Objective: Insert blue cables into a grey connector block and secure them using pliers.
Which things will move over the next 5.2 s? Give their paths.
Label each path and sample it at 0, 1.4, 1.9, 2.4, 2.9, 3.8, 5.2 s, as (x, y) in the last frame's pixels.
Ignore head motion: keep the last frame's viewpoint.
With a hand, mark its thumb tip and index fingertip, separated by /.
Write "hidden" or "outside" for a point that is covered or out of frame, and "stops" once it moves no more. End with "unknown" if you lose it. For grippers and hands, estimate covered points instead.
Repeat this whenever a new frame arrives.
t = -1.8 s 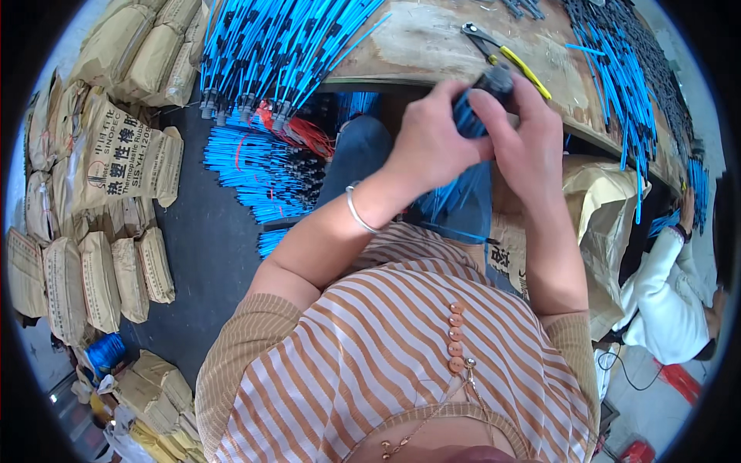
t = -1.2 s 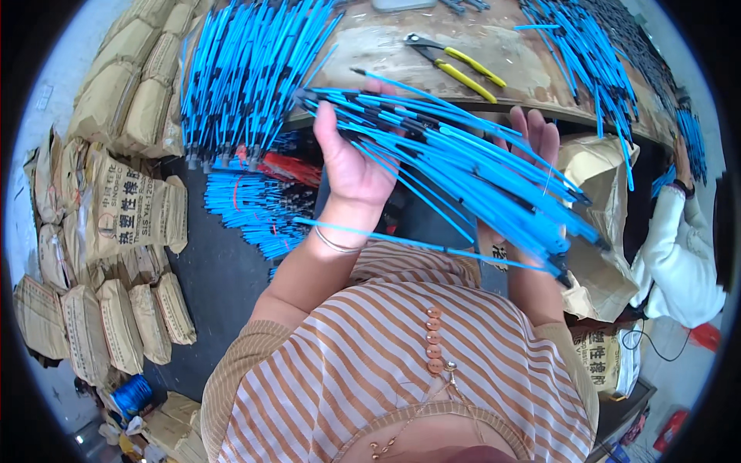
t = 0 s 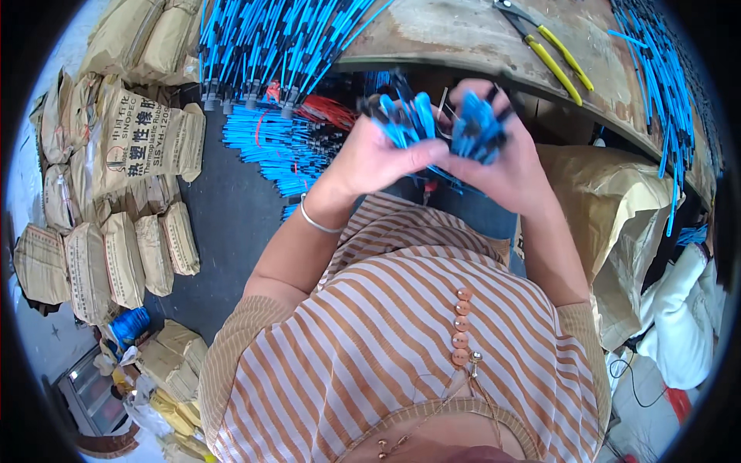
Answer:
bundle of blue ribs with black joints: (438, 130) (459, 139) (462, 129) (469, 138) (452, 146) (480, 172) (449, 173)
left hand: (440, 159)/(446, 122) (468, 138)/(464, 118) (456, 78)/(447, 67) (460, 165)/(468, 124) (446, 192)/(468, 133) (388, 218)/(460, 155) (443, 177)/(445, 165)
right hand: (447, 163)/(446, 105) (585, 243)/(584, 237) (553, 251)/(551, 241) (474, 207)/(540, 98) (463, 171)/(465, 118) (471, 167)/(473, 147) (439, 182)/(450, 167)

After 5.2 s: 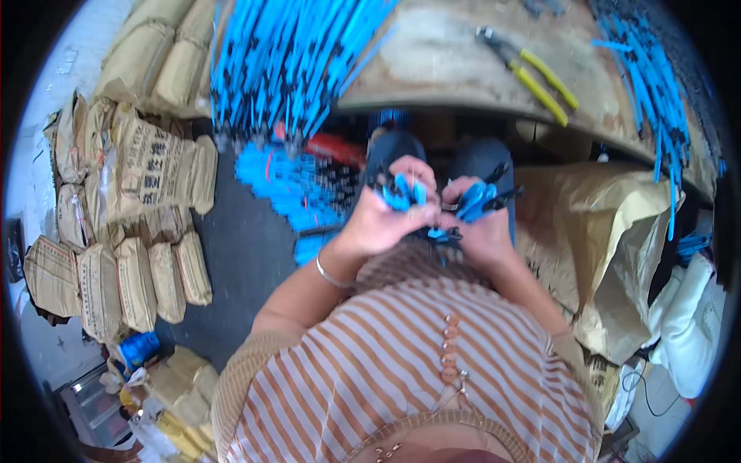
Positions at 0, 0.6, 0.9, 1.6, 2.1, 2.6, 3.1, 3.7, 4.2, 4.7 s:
bundle of blue ribs with black joints: (440, 206) (456, 177) (454, 180) (424, 202) (424, 199) (434, 200) (431, 189) (445, 218) (453, 222) (454, 222)
grey round connector block: hidden outside (557, 1) (415, 143) (419, 181) (434, 181) (435, 169) (442, 200) (451, 199) (451, 196)
left hand: (434, 211)/(435, 199) outside (535, 14)/(551, 12) (411, 168)/(423, 129) (411, 185)/(429, 143) (423, 196)/(441, 174) (406, 197)/(424, 171) (433, 217)/(445, 187) (441, 219)/(452, 187) (442, 215)/(450, 161)
right hand: (432, 215)/(442, 201) (457, 191)/(458, 171) (458, 196)/(466, 180) (439, 215)/(445, 199) (431, 212)/(436, 187) (437, 215)/(446, 183) (439, 198)/(450, 172) (480, 223)/(461, 210) (461, 219)/(458, 207) (454, 219)/(458, 202)

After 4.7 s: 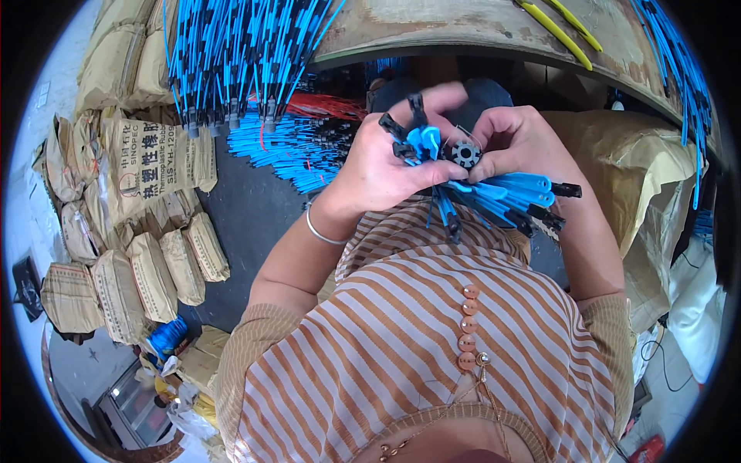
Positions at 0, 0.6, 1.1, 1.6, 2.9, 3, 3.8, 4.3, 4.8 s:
bundle of blue ribs with black joints: (469, 183) (443, 156) (439, 137) (428, 148) (443, 157) (447, 153) (457, 151) (456, 160) (449, 143)
grey round connector block: (464, 153) (445, 142) (448, 126) (427, 134) (437, 147) (443, 141) (449, 142) (446, 158) (440, 139)
left hand: (454, 176)/(460, 111) (435, 152)/(453, 97) (415, 161)/(413, 106) (438, 162)/(428, 121) (446, 161)/(438, 135) (448, 158)/(443, 131) (456, 161)/(450, 120) (456, 178)/(457, 137) (456, 157)/(453, 132)
right hand: (469, 179)/(473, 158) (455, 181)/(439, 140) (443, 164)/(437, 116) (455, 151)/(467, 116) (455, 167)/(452, 149) (459, 166)/(457, 146) (472, 146)/(466, 140) (478, 147)/(472, 151) (559, 34)/(558, 18)

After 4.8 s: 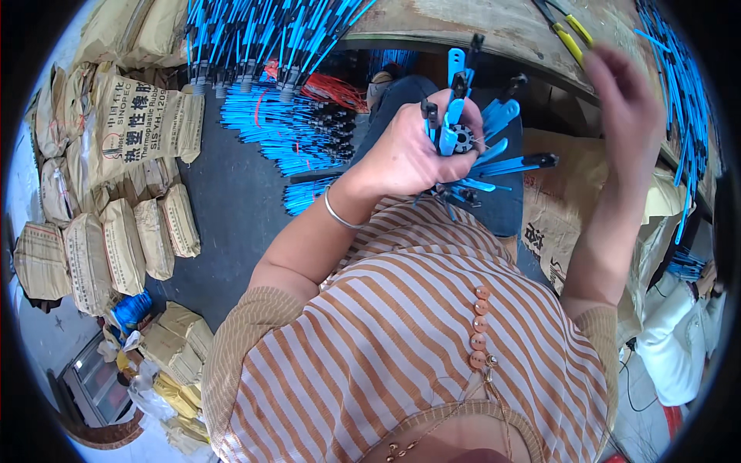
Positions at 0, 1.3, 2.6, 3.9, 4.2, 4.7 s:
bundle of blue ribs with black joints: (469, 145) (471, 141) (449, 140) (443, 135) (448, 142) (454, 158)
grey round connector block: (461, 139) (457, 137) (438, 134) (440, 128) (442, 139) (449, 152)
yellow-handled pliers: (565, 28) (525, 165) (505, 168) (487, 173) (507, 174) (510, 218)
left hand: (472, 159)/(475, 134) (477, 165)/(470, 136) (457, 175)/(466, 142) (464, 161)/(462, 129) (465, 170)/(467, 140) (461, 190)/(469, 158)
right hand: (587, 66)/(588, 52) (540, 169)/(534, 146) (523, 216)/(513, 169) (500, 189)/(491, 153) (530, 198)/(519, 159) (532, 263)/(490, 209)

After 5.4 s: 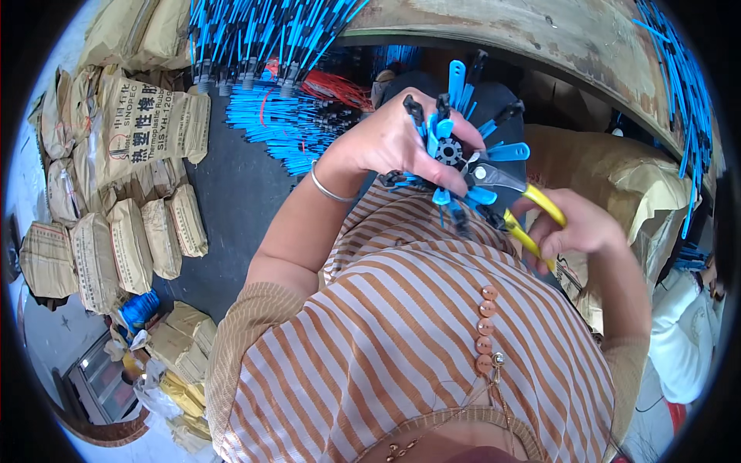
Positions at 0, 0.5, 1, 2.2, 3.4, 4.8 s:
bundle of blue ribs with black joints: (457, 156) (447, 135) (451, 157) outside hidden hidden
grey round connector block: (448, 152) (441, 131) (442, 151) hidden hidden hidden
yellow-handled pliers: (515, 203) (502, 170) (523, 189) (593, 13) (589, 12) (622, 24)
left hand: (462, 186)/(469, 153) (465, 165)/(465, 131) (460, 184)/(466, 153) outside (607, 95)/(624, 55) unknown
right hand: (552, 261)/(523, 209) (529, 187)/(521, 150) (545, 217)/(537, 213) (598, 41)/(611, 20) unknown

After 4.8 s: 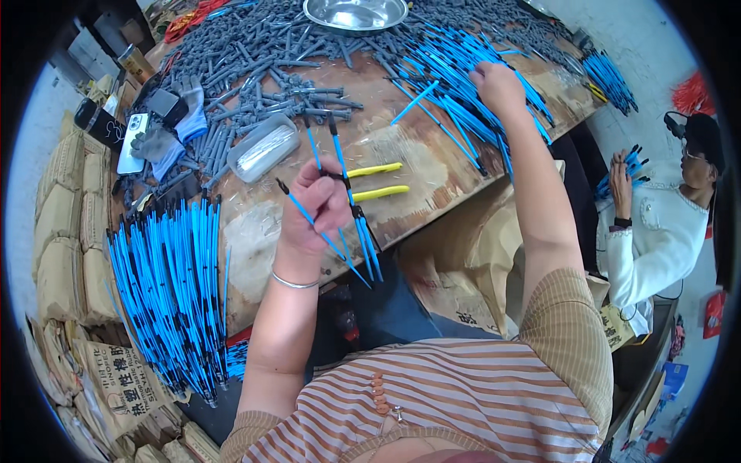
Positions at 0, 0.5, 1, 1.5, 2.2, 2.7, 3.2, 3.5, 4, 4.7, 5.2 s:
small bunch of blue ribs: (345, 203) (332, 210) (327, 200) (339, 204) (336, 207) (334, 201) (340, 212) (341, 207) (331, 212) (338, 206) (343, 200)
blue rib with black joints: hidden (421, 93) (351, 137) (378, 168) (378, 168) (378, 168) (400, 145) (407, 143) (413, 127) (383, 188) (366, 192)
blue rib with black joints: hidden hidden hidden (443, 108) (422, 169) (379, 211) (366, 205) (367, 193) hidden hidden hidden
left hand: (321, 184)/(330, 167) (314, 193)/(324, 184) (312, 182)/(316, 173) (323, 184)/(329, 175) (319, 167)/(323, 153) (320, 178)/(317, 154) (328, 212)/(332, 178) (342, 202)/(340, 166) (329, 236)/(334, 203) (318, 186)/(328, 168) (339, 192)/(336, 164)
right hand: (466, 78)/(476, 76) (458, 119)/(460, 106) (382, 138)/(390, 137) (438, 94)/(447, 92) (422, 157)/(414, 162) (381, 185)/(386, 193) (402, 141)/(408, 128) (413, 134)/(413, 122) (421, 130)/(427, 123) (401, 203)/(403, 197) (462, 69)/(466, 71)

